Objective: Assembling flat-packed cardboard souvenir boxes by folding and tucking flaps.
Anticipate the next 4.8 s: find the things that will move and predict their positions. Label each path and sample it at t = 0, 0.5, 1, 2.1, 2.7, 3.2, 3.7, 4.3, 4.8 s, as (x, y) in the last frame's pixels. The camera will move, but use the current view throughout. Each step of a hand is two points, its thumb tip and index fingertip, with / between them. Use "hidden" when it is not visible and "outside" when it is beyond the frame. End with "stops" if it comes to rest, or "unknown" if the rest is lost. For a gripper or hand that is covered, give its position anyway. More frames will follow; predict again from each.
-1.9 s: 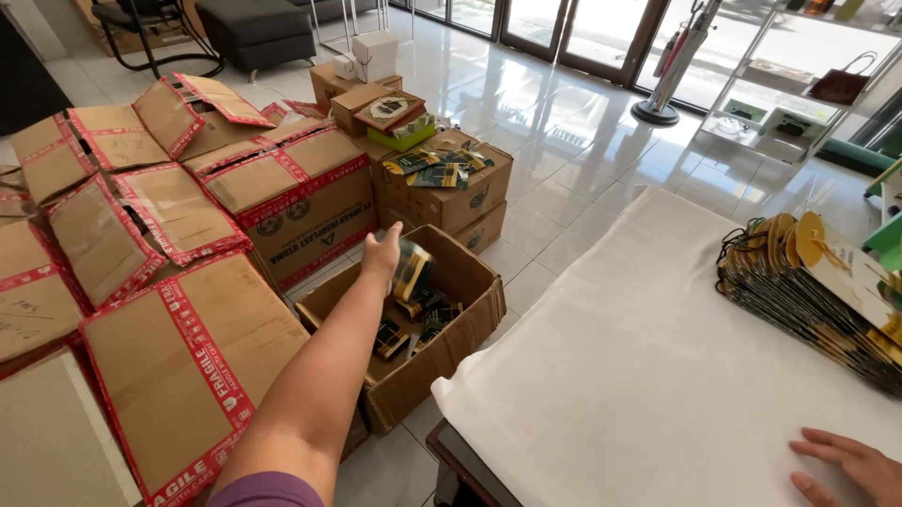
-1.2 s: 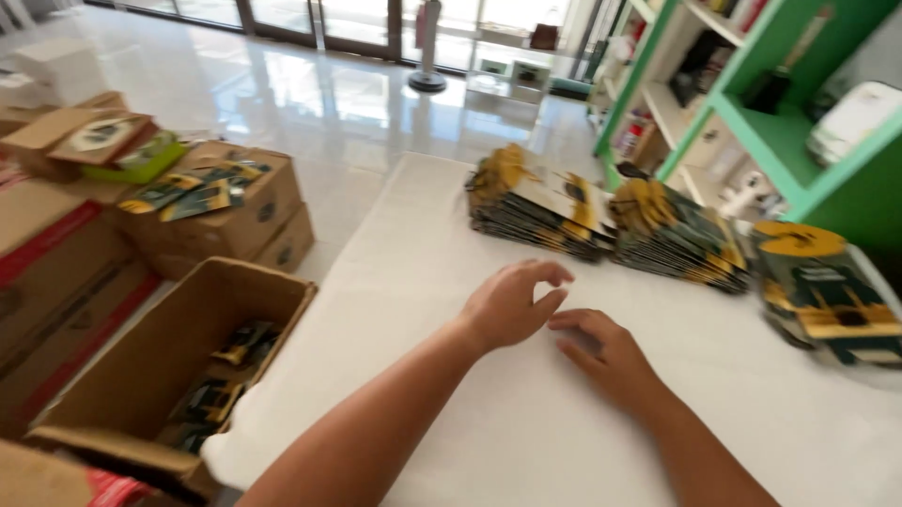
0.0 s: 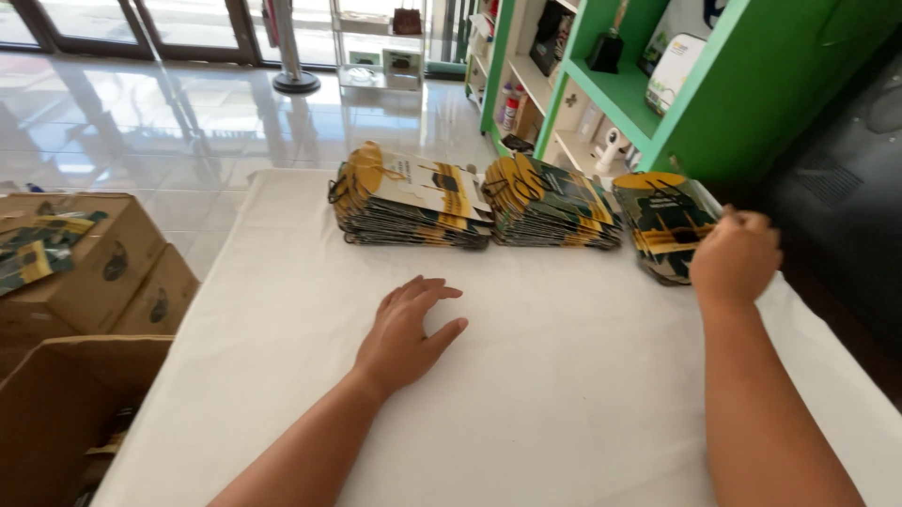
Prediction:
green and gold souvenir box: (674, 221) (448, 255) (428, 286) (430, 294) (433, 289) (444, 301) (435, 315) (446, 311) (434, 325)
left hand: (461, 321)/(458, 296) (398, 269)/(406, 249) (396, 270)/(405, 264) (467, 321)/(410, 253) (457, 315)/(409, 254) (477, 341)/(426, 256) (428, 298)/(432, 278) (423, 290)/(435, 278) (410, 277)/(430, 255)
right hand: (728, 221)/(725, 222) (498, 271)/(492, 269) (455, 309)/(465, 261) (463, 297)/(462, 241) (488, 293)/(516, 238) (483, 286)/(486, 249) (472, 298)/(478, 263) (516, 279)/(499, 268) (488, 320)/(531, 266)

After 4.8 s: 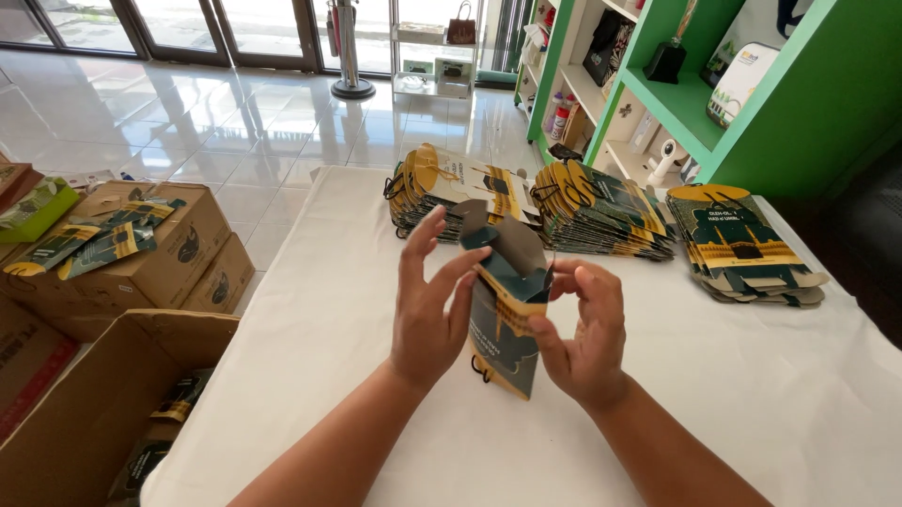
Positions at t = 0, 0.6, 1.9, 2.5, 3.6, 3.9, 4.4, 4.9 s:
green and gold souvenir box: (507, 303) (508, 279) (509, 280) (510, 279) (521, 279) (512, 280) (499, 279) (501, 278)
left hand: (465, 270)/(486, 251) (503, 318)/(509, 271) (498, 313)/(497, 302) (487, 320)/(481, 259) (521, 326)/(518, 287) (530, 334)/(535, 297) (520, 339)/(512, 313) (520, 338)/(513, 315)
right hand: (538, 318)/(585, 267) (505, 328)/(522, 298) (530, 306)/(530, 301) (506, 339)/(548, 297) (521, 316)/(524, 284) (535, 311)/(543, 302) (523, 325)/(495, 298) (523, 318)/(519, 308)

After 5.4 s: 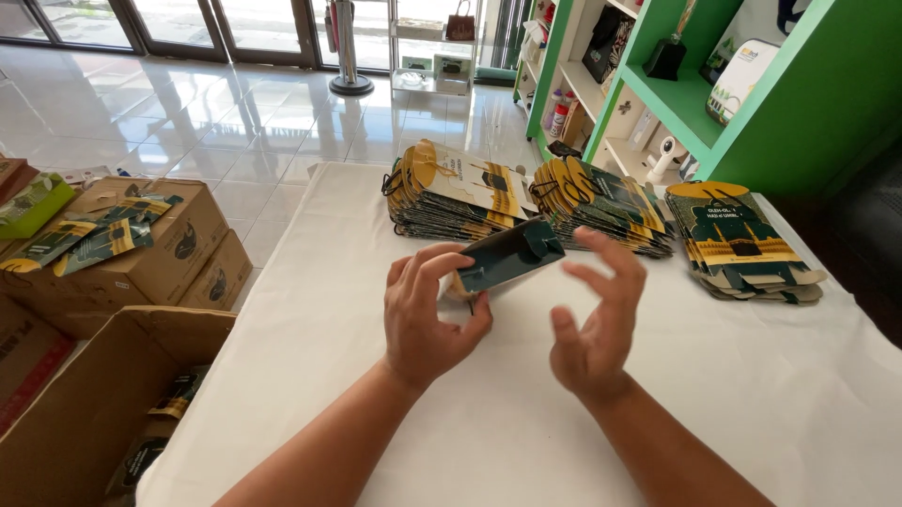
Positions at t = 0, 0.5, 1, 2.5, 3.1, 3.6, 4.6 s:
green and gold souvenir box: (503, 263) (516, 286) (515, 287) (501, 283) (489, 274) (499, 267) (484, 275)
left hand: (484, 293)/(468, 263) (486, 307)/(493, 272) (505, 314)/(475, 300) (508, 303)/(510, 279) (496, 291)/(492, 284) (498, 295)/(489, 252) (519, 323)/(476, 236)
right hand: (559, 309)/(565, 260) (526, 287)/(519, 284) (510, 288)/(515, 290) (521, 290)/(518, 268) (511, 307)/(514, 270) (529, 286)/(531, 257) (486, 320)/(508, 279)

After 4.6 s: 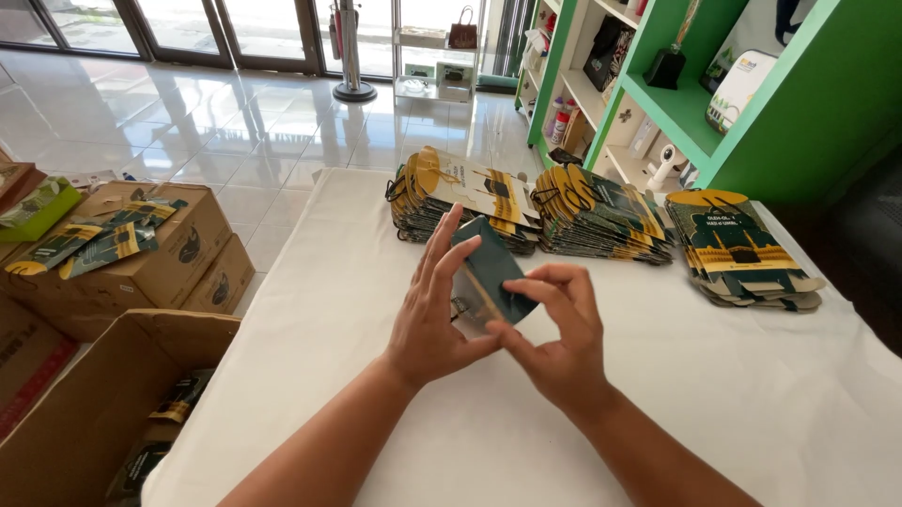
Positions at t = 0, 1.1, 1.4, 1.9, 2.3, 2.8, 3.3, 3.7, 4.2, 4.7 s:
green and gold souvenir box: (488, 279) (491, 288) (496, 294) (501, 302) (502, 303) (508, 302) (503, 292) (508, 299) (508, 297) (519, 241)
left hand: (522, 326)/(480, 240) (518, 351)/(489, 271) (522, 353)/(487, 286) (523, 359)/(500, 305) (525, 360)/(502, 306) (531, 362)/(506, 307) (507, 326)/(479, 248) (516, 334)/(495, 285) (509, 324)/(494, 278) (482, 278)/(447, 249)
right hand: (489, 323)/(511, 283) (514, 306)/(518, 252) (516, 312)/(518, 260) (516, 304)/(532, 285) (513, 306)/(529, 286) (504, 323)/(547, 256) (514, 317)/(516, 264) (519, 323)/(527, 285) (523, 322)/(527, 281) (573, 261)/(624, 235)

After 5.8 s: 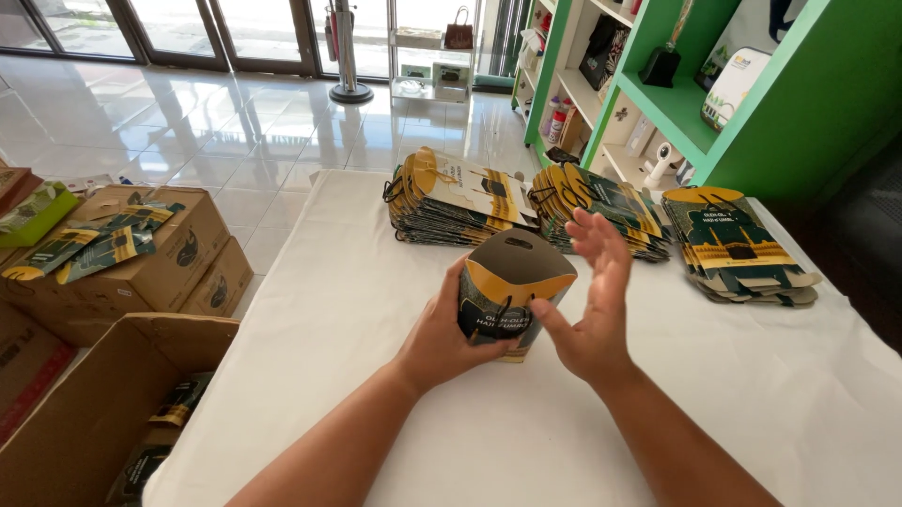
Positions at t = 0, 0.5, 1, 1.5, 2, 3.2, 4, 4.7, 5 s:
green and gold souvenir box: (512, 297) (502, 298) (509, 298) (503, 304) (508, 308) (480, 276) (509, 311) (532, 320) (518, 317)
left hand: (518, 346)/(480, 252) (515, 348)/(477, 256) (514, 341)/(476, 258) (518, 331)/(482, 263) (495, 314)/(495, 291) (520, 327)/(475, 238) (497, 292)/(497, 280) (517, 312)/(510, 308) (484, 290)/(501, 309)
right hand: (536, 302)/(597, 218) (536, 304)/(532, 292) (553, 218)/(551, 212) (542, 298)/(542, 268) (534, 309)/(513, 289) (504, 333)/(494, 281) (541, 303)/(565, 250) (534, 305)/(537, 299) (573, 294)/(528, 295)

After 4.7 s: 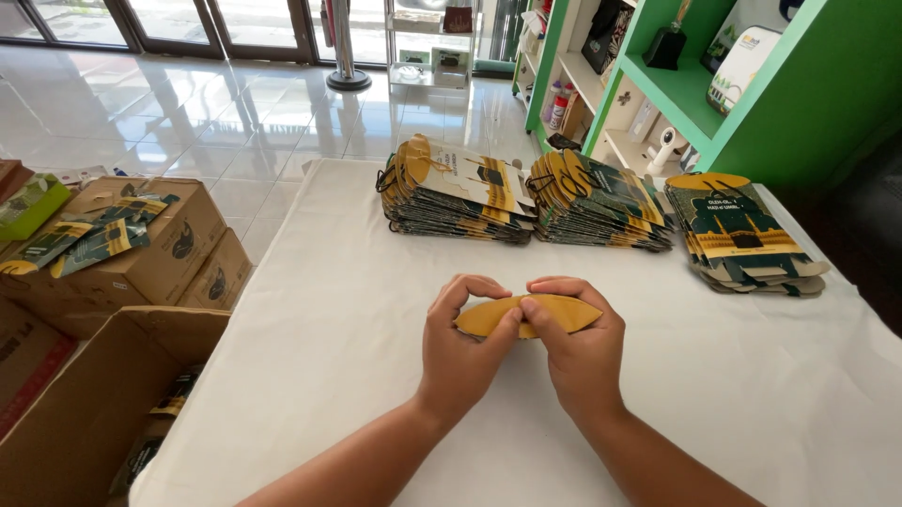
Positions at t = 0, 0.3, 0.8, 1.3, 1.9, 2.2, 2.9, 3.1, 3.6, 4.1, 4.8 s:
green and gold souvenir box: (526, 317) (512, 314) (514, 308) (498, 311) (499, 310) (502, 303) (499, 283) (500, 279) (489, 255) (504, 294) (499, 285)
left hand: (511, 309)/(503, 304) (476, 286)/(494, 305) (514, 332)/(504, 285) (511, 336)/(509, 291) (511, 337)/(509, 288) (490, 331)/(488, 295) (469, 292)/(448, 228) (478, 284)/(478, 256) (535, 328)/(469, 235) (478, 283)/(492, 273) (511, 341)/(454, 268)
right hand: (528, 301)/(532, 295) (569, 290)/(522, 291) (556, 282)/(526, 275) (522, 311)/(520, 308) (524, 308)/(519, 297) (526, 306)/(525, 304) (515, 324)/(586, 233) (504, 309)/(513, 275) (490, 327)/(507, 264) (517, 301)/(518, 272) (530, 286)/(519, 273)

